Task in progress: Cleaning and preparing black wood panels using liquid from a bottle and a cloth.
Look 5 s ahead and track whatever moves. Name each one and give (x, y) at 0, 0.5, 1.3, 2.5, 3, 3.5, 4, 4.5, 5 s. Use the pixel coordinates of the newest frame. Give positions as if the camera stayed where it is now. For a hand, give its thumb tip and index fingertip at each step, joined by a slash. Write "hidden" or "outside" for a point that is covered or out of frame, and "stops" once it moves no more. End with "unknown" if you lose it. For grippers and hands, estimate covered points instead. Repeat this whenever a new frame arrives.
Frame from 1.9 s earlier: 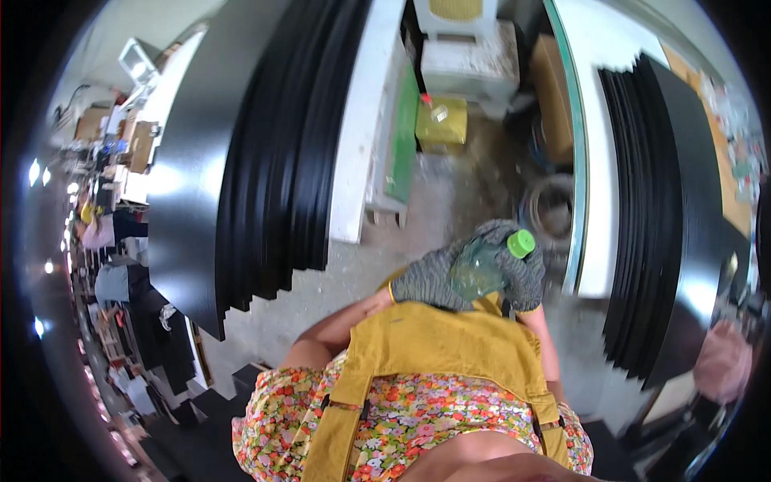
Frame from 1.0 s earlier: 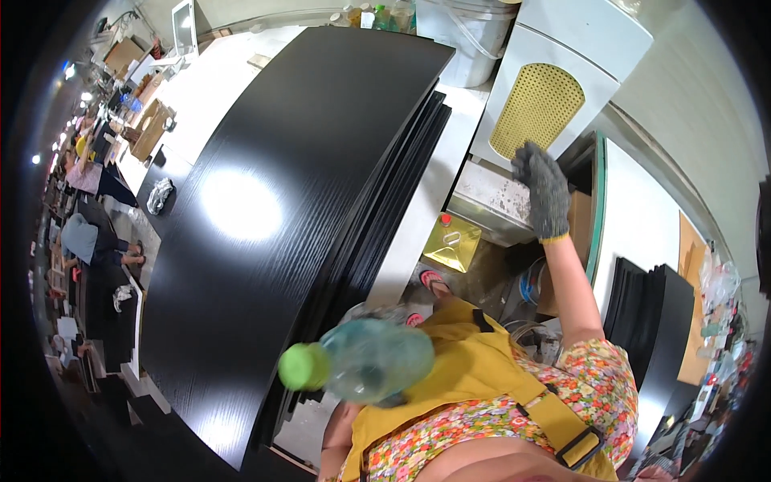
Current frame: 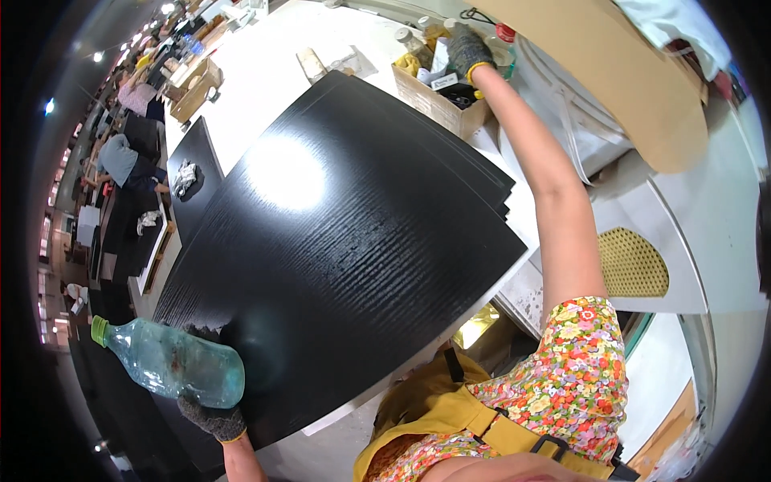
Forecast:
large green plastic bottle: (175, 364) (176, 377) (175, 376) hidden hidden (178, 384) (184, 373) (174, 356) (176, 346)
green plastic bottle with green cap: (458, 68) (458, 68) (420, 51) (414, 65) (417, 61) (417, 62) (410, 59) (389, 74) (485, 136)
green bottle cap: (99, 330) (98, 343) (96, 343) hidden hidden (95, 362) (98, 348) (95, 331) (99, 323)
right hand: (433, 38)/(444, 32) (451, 52)/(452, 43) (436, 55)/(431, 44) (415, 59)/(419, 44) (413, 59)/(420, 44) (411, 59)/(418, 46) (409, 38)/(422, 24) (404, 12)/outside (497, 86)/(507, 64)

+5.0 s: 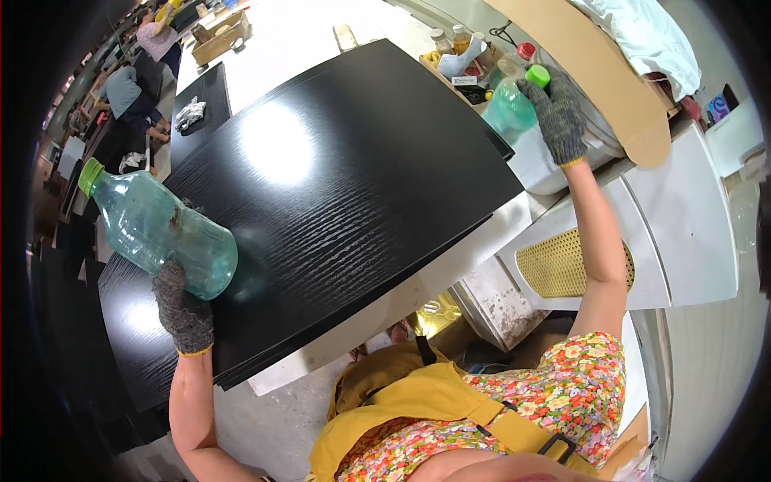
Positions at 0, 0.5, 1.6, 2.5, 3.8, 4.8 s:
large green plastic bottle: (163, 233) (159, 236) (145, 293) (133, 310) (140, 314) (132, 308)
green plastic bottle with green cap: (513, 106) (524, 133) (481, 57) (479, 71) (454, 67) (454, 67)
green bottle cap: (90, 176) (87, 179) (64, 230) (54, 245) stops
left hand: (165, 266)/(170, 224) (163, 266)/(168, 231) (188, 332)/(158, 315) (169, 339)/(141, 324) (159, 354)/(140, 339) (152, 346)/(133, 328)
right hand: (522, 84)/(533, 71) (525, 115)/(537, 101) (478, 38)/(489, 28) (477, 56)/(489, 48) (530, 62)/(524, 45) (504, 47)/(521, 47)

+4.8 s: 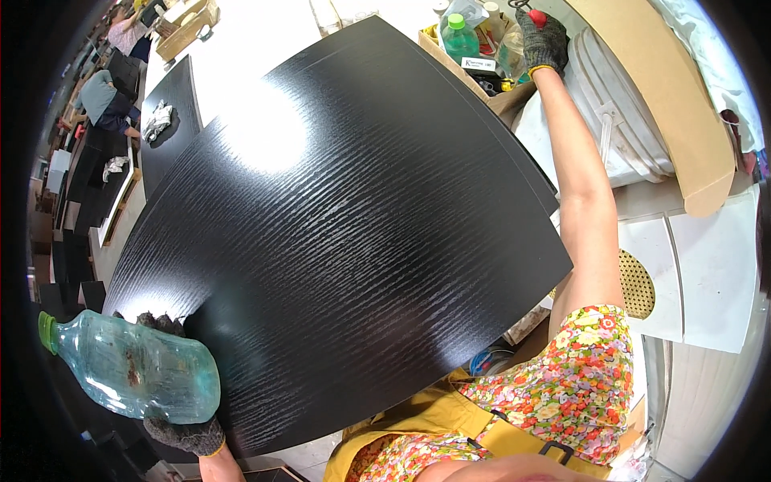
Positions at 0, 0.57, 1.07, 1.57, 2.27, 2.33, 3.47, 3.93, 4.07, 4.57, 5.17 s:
large green plastic bottle: (136, 368) (136, 357) (131, 339) (133, 335) (142, 316) (140, 317) (147, 432) outside outside (226, 481) (208, 459)
clear bottle with red handle: (518, 48) (519, 39) (518, 53) (532, 86) (560, 242) (556, 251) (526, 259) (425, 388) (369, 437) (251, 470) (216, 433)
green bottle cap: hidden hidden (54, 302) (54, 292) (58, 297) (56, 298) hidden hidden outside outside (187, 461)
red bottle cap: (537, 18) (546, 14) (537, 15) (571, 59) (615, 226) (609, 234) (563, 261) (453, 400) (375, 454) (244, 481) (209, 439)
left hand: (166, 402)/(143, 384) (149, 398)/(136, 369) (162, 391)/(143, 324) (162, 374)/(139, 313) (155, 348)/(147, 310) (154, 348)/(146, 313) (172, 449)/(151, 434) outside outside outside/(223, 475) (214, 463)/(208, 452)
right hand: (516, 16)/(535, 17) (499, 19)/(506, 16) (523, 14)/(535, 13) (548, 53)/(561, 47) (593, 218)/(609, 206) (587, 229)/(601, 217) (542, 253)/(554, 240) (430, 393)/(430, 387) (363, 445)/(359, 441) (249, 479)/(235, 477) (209, 447)/(201, 440)

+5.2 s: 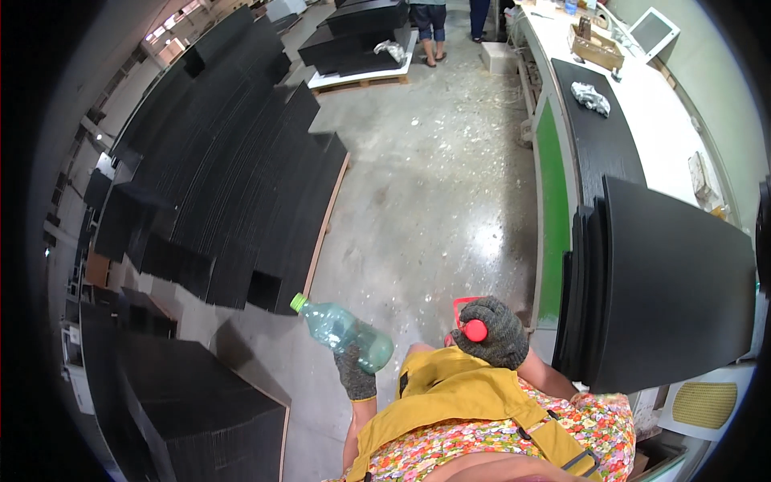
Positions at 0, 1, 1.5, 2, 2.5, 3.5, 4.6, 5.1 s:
large green plastic bottle: (345, 334) (418, 116) (454, 77) (525, 54) (566, 67) (574, 62) (590, 77) (570, 58)
clear bottle with red handle: (465, 330) (515, 149) (596, 95) (633, 138) (646, 122) (664, 139) (657, 101) (657, 101)
green bottle cap: (299, 302) (412, 79) (449, 49) (534, 34) (578, 48) (585, 49) (595, 74) (572, 52)
red bottle cap: (475, 330) (535, 132) (619, 83) (669, 134) (674, 118) (688, 138) (676, 97) (676, 97)
left hand: (357, 348)/(352, 327) (412, 118)/(423, 118) (448, 78)/(459, 84) (518, 50)/(527, 61) (559, 61)/(565, 74) (569, 60)/(576, 70) (589, 86)/(590, 74) (574, 69)/(566, 53)
right hand: (456, 338)/(464, 321) (518, 126)/(534, 119) (609, 85)/(618, 79) (660, 131)/(668, 136) (666, 115)/(676, 117) (679, 132)/(692, 142) (675, 101)/(685, 92) (602, 68)/(606, 63)

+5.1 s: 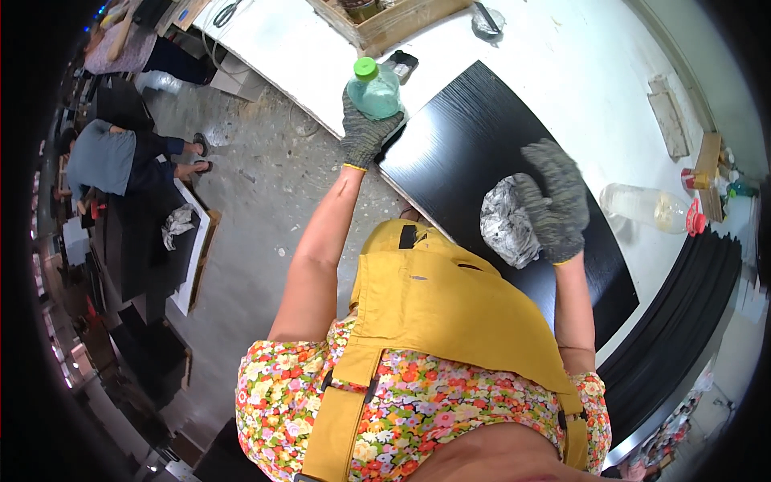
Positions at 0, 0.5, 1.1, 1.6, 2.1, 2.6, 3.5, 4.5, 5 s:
large green plastic bottle: (375, 92) (370, 84) (385, 90) (387, 82) (386, 111) (402, 223) (383, 260) (399, 241) (384, 205)
green bottle cap: (365, 69) (369, 60) (383, 73) (392, 63) (396, 71) (418, 179) (411, 219) (439, 206) (477, 164)
left hand: (407, 116)/(355, 83) (401, 104)/(337, 67) (406, 90)/(386, 69) (407, 74)/(391, 61) (408, 91)/(385, 68) (435, 196)/(428, 168) (426, 241)/(427, 215) (443, 231)/(439, 210) (412, 185)/(410, 170)
right hand: (524, 178)/(529, 154) (363, 77)/(375, 37) (369, 88)/(382, 72) (365, 76)/(391, 60) (373, 87)/(377, 69) (413, 209)/(408, 174) (429, 227)/(398, 201) (441, 227)/(442, 192) (479, 175)/(472, 148)

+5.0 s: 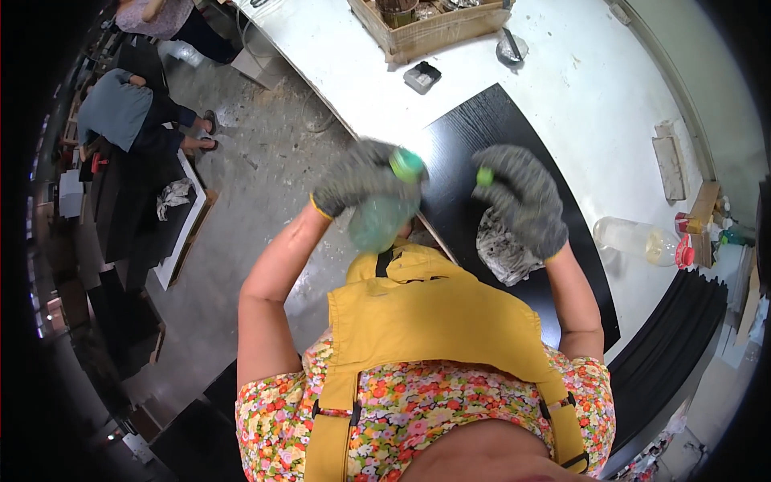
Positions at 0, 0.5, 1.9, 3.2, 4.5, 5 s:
large green plastic bottle: (387, 205) (396, 110) stops
clear bottle with red handle: (641, 241) (641, 241) (641, 241) (641, 235) (513, 192) (493, 156)
green bottle cap: (484, 177) (499, 157) (502, 159) (502, 159) hidden hidden
red bottle cap: (687, 255) (687, 255) (687, 255) (714, 275) hidden (540, 164)
left hand: (418, 189)/(417, 175) (407, 93)/(396, 75) (518, 244)/(527, 205) (658, 257)/(664, 231) (501, 202)/(502, 145) (495, 149)/(465, 101)
right hand: (485, 188)/(481, 161) (501, 167)/(504, 144) (652, 274)/(674, 282) (692, 264)/(709, 246) (514, 198)/(500, 179) (519, 190)/(501, 182)

